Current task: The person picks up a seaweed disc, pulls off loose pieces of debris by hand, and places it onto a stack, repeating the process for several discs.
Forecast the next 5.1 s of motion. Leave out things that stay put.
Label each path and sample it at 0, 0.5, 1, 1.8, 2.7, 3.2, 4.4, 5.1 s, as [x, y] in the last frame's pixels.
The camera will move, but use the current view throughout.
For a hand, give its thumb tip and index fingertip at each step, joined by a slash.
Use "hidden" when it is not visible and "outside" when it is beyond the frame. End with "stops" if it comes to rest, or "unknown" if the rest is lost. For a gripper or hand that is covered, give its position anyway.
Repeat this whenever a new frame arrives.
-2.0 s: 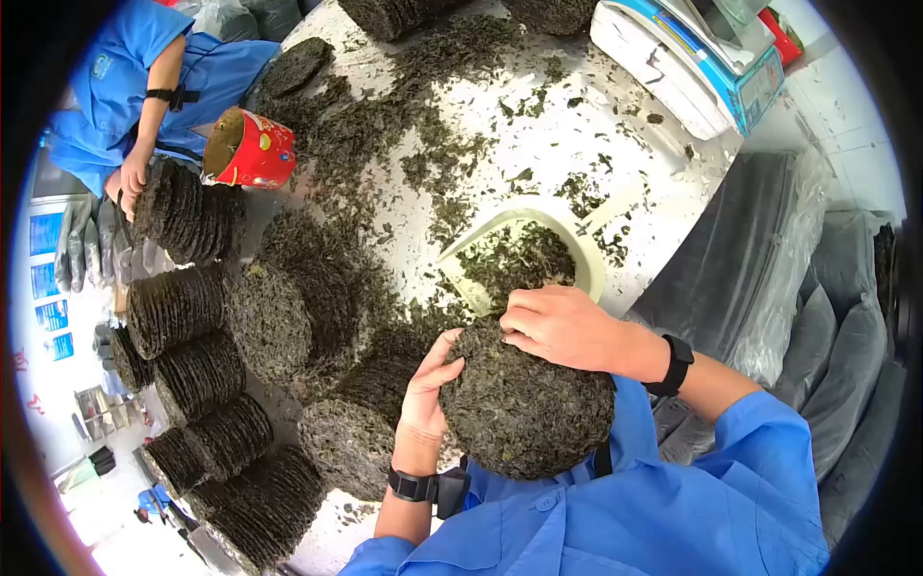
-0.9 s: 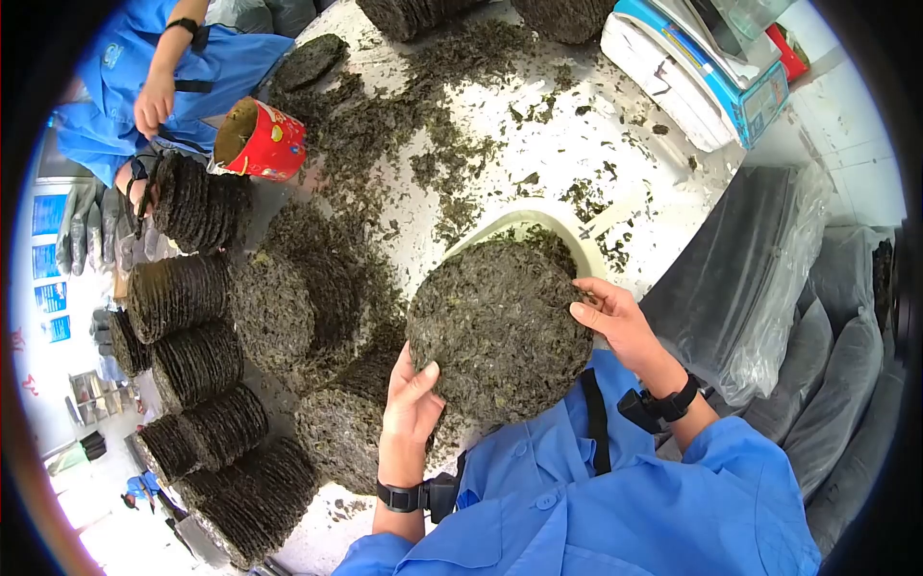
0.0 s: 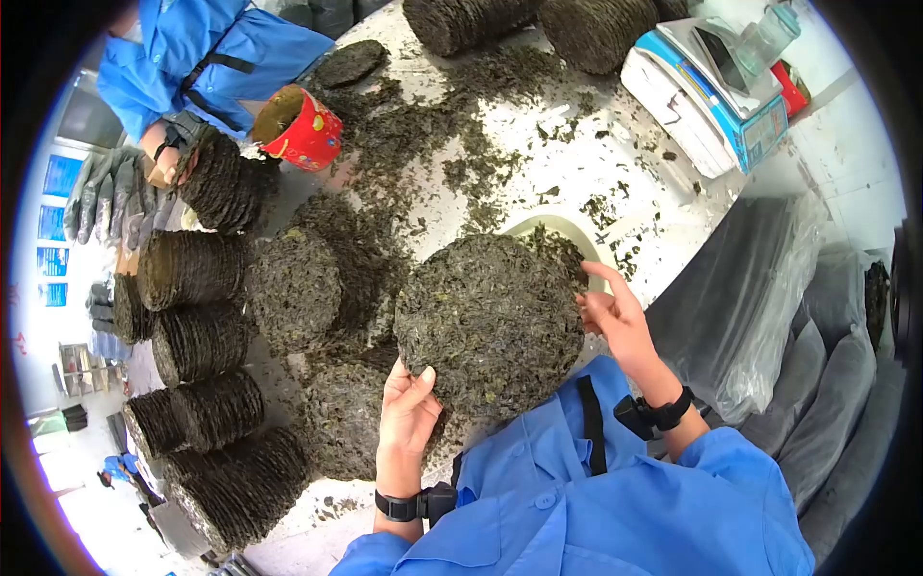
dark round seaweed disc: [489, 327] [454, 369] [393, 428] [288, 479] [345, 462] stops
dark round seaweed disc: [348, 419] [348, 419] [348, 419] [348, 419] [348, 419] [360, 434] [472, 319] [445, 322]
left hand: [434, 374]/[423, 336] [381, 424]/[369, 393] [344, 478]/[328, 462] [309, 504]/[292, 498] [355, 483]/[336, 470] [345, 484]/[322, 484] [454, 385]/[435, 363] [408, 382]/[394, 360]
right hand: [586, 306]/[579, 277] [511, 347]/[506, 319] [451, 380]/[436, 368] [379, 486]/[374, 464] [410, 485]/[381, 465] [411, 488]/[385, 465] [456, 367]/[461, 360] [554, 269]/[563, 271]

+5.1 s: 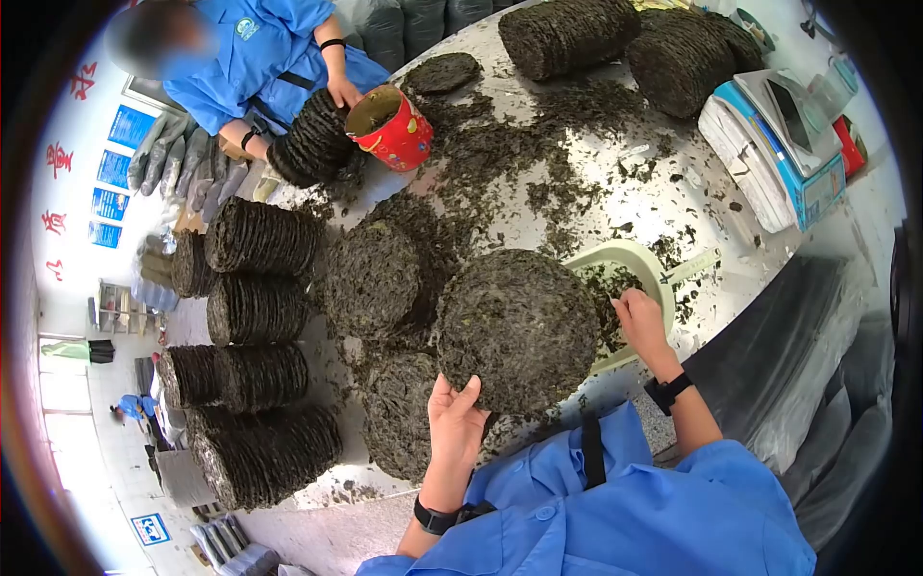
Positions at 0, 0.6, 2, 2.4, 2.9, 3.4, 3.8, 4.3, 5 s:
dark round seaweed disc: [518, 331] [547, 350] [517, 340] [493, 364] [456, 375] [353, 441] [381, 443] stops
dark round seaweed disc: [405, 416] [405, 416] [405, 416] [405, 416] [405, 416] [405, 416] [392, 415] [420, 408] [373, 416]
left hand: [475, 380]/[465, 358] [492, 383]/[496, 370] [444, 413]/[445, 407] [407, 420]/[409, 423] [379, 451]/[383, 422] [354, 487]/[330, 471] [385, 465]/[358, 446] [361, 463]/[365, 438] [376, 473]/[385, 439]
right hand: [619, 300]/[626, 303] [595, 328]/[596, 305] [570, 363]/[569, 347] [554, 357]/[533, 367] [503, 375]/[482, 380] [439, 487]/[414, 451] [424, 470]/[406, 449] [482, 402]/[471, 398] [429, 442]/[424, 426]

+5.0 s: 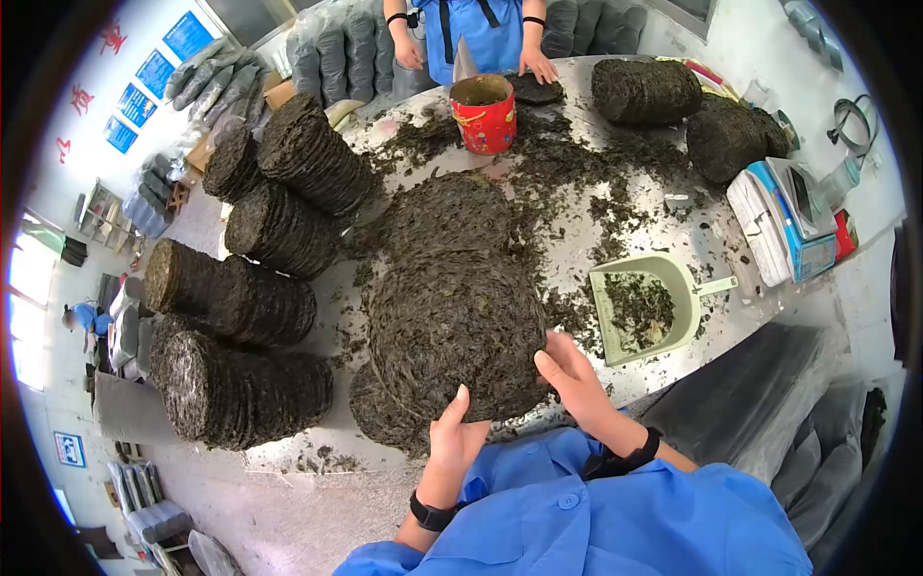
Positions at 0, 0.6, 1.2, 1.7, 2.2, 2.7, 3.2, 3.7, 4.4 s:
dark round seaweed disc: [459, 336] [514, 326] [527, 318] [545, 317] [533, 329] [526, 337] [518, 329] [483, 356] [382, 404]
left hand: [466, 390]/[471, 360] [521, 388]/[517, 356] [517, 369]/[522, 347] [529, 373]/[532, 349] [498, 399]/[511, 357] [488, 408]/[502, 364] [475, 380]/[443, 350] [447, 400]/[439, 377] [426, 430]/[416, 406]
right hand: [536, 358]/[524, 347] [558, 353]/[566, 340] [642, 289]/[642, 290] [605, 327]/[598, 318] [614, 319]/[614, 291] [615, 330]/[622, 293] [584, 327]/[576, 320] [563, 331]/[547, 343] [510, 419]/[499, 378]

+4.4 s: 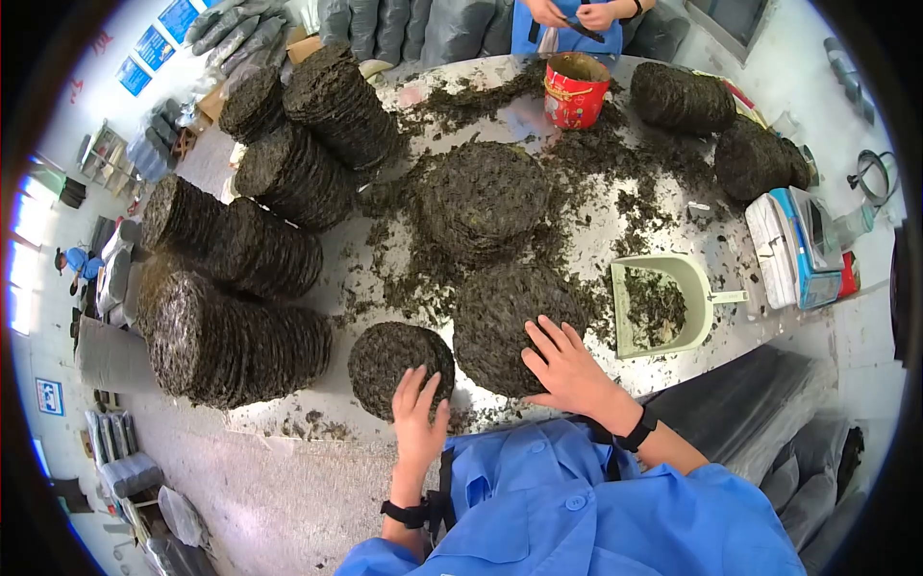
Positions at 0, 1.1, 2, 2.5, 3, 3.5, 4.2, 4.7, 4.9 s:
dark round seaweed disc: [519, 330] [602, 303] [634, 268] [622, 273] [632, 272] [618, 280] [645, 298] [645, 304] [627, 303]
left hand: [441, 403]/[434, 376] [554, 323]/[572, 308] [641, 312]/[637, 304] [631, 298]/[625, 295] [651, 313]/[641, 298] [631, 309]/[624, 296] [645, 336]/[634, 310] [645, 332]/[635, 313] [629, 330]/[620, 318]
right hand: [533, 399]/[530, 355] [675, 318]/[674, 293] [669, 322]/[676, 312] [697, 299]/[698, 292] [679, 294]/[681, 289] [691, 298]/[693, 297] [673, 297]/[679, 288] [668, 302]/[672, 300] [680, 294]/[682, 292]

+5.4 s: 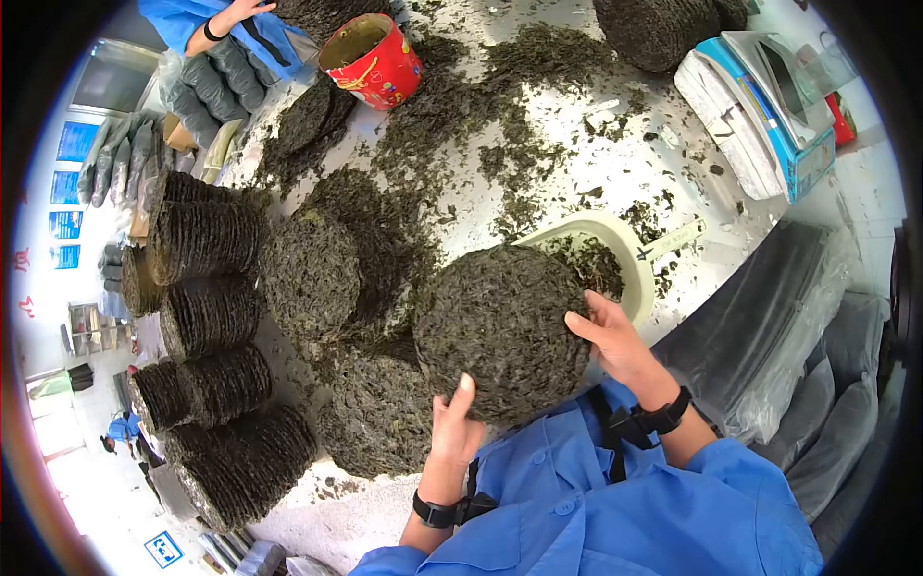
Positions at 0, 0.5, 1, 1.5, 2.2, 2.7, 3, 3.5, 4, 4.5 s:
dark round seaweed disc: [502, 336] [505, 332] [504, 328] [518, 349] [514, 328] [454, 360] [397, 402] [311, 454] [356, 442] [356, 442]
dark round seaweed disc: [376, 412] [376, 412] [376, 412] [376, 412] [376, 412] [376, 412] [376, 412] [376, 412] [376, 412] [400, 402]
left hand: [469, 376]/[466, 363] [459, 368]/[456, 358] [443, 372]/[460, 352] [416, 377]/[446, 357] [440, 377]/[434, 360] [393, 434]/[386, 405] [349, 476]/[340, 453] [314, 506]/[291, 498] [364, 484]/[351, 472] [348, 485]/[339, 464]
right hand: [570, 313]/[566, 304] [573, 321]/[561, 302] [580, 314]/[571, 296] [580, 334]/[573, 291] [609, 298]/[595, 317] [508, 365]/[519, 387] [426, 409]/[423, 401] [403, 484]/[378, 460] [408, 485]/[386, 456] [466, 425]/[449, 413]

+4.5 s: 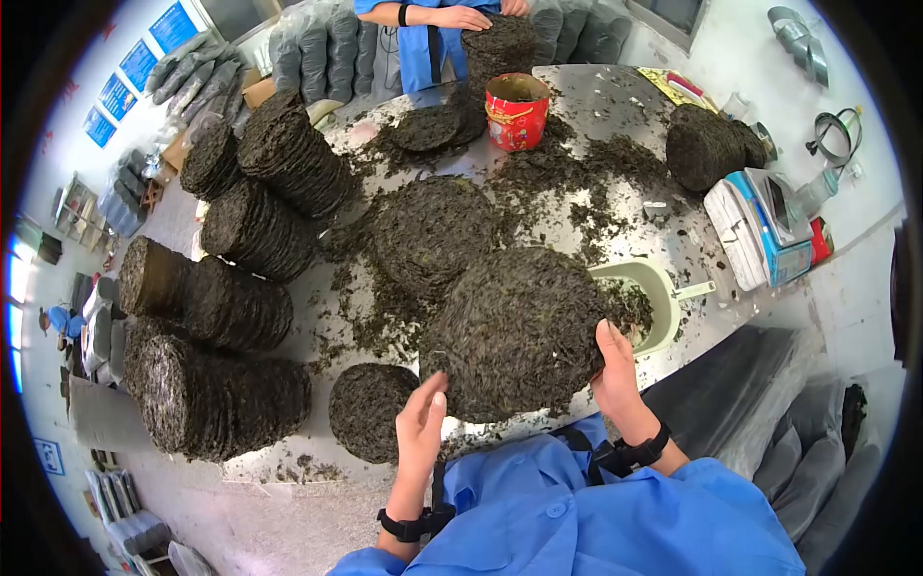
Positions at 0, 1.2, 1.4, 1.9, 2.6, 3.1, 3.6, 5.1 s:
dark round seaweed disc: [513, 334] [513, 363] [506, 367] [511, 352] [494, 357] [513, 349] [521, 345] [371, 411]
dark round seaweed disc: hidden hidden hidden [450, 352] hidden hidden hidden [487, 355]
left hand: [447, 397]/[440, 375] [454, 405]/[456, 372] [464, 401]/[468, 378] [492, 407]/[495, 387] [458, 397]/[460, 378] [488, 392]/[487, 371] [500, 384]/[500, 365] [424, 389]/[430, 377]
right hand: [604, 327]/[586, 322] [582, 368]/[588, 333] [568, 373]/[586, 334] [524, 399]/[530, 394] [629, 308]/[628, 304] [527, 389]/[530, 381] [543, 383]/[548, 377] [526, 386]/[523, 379]

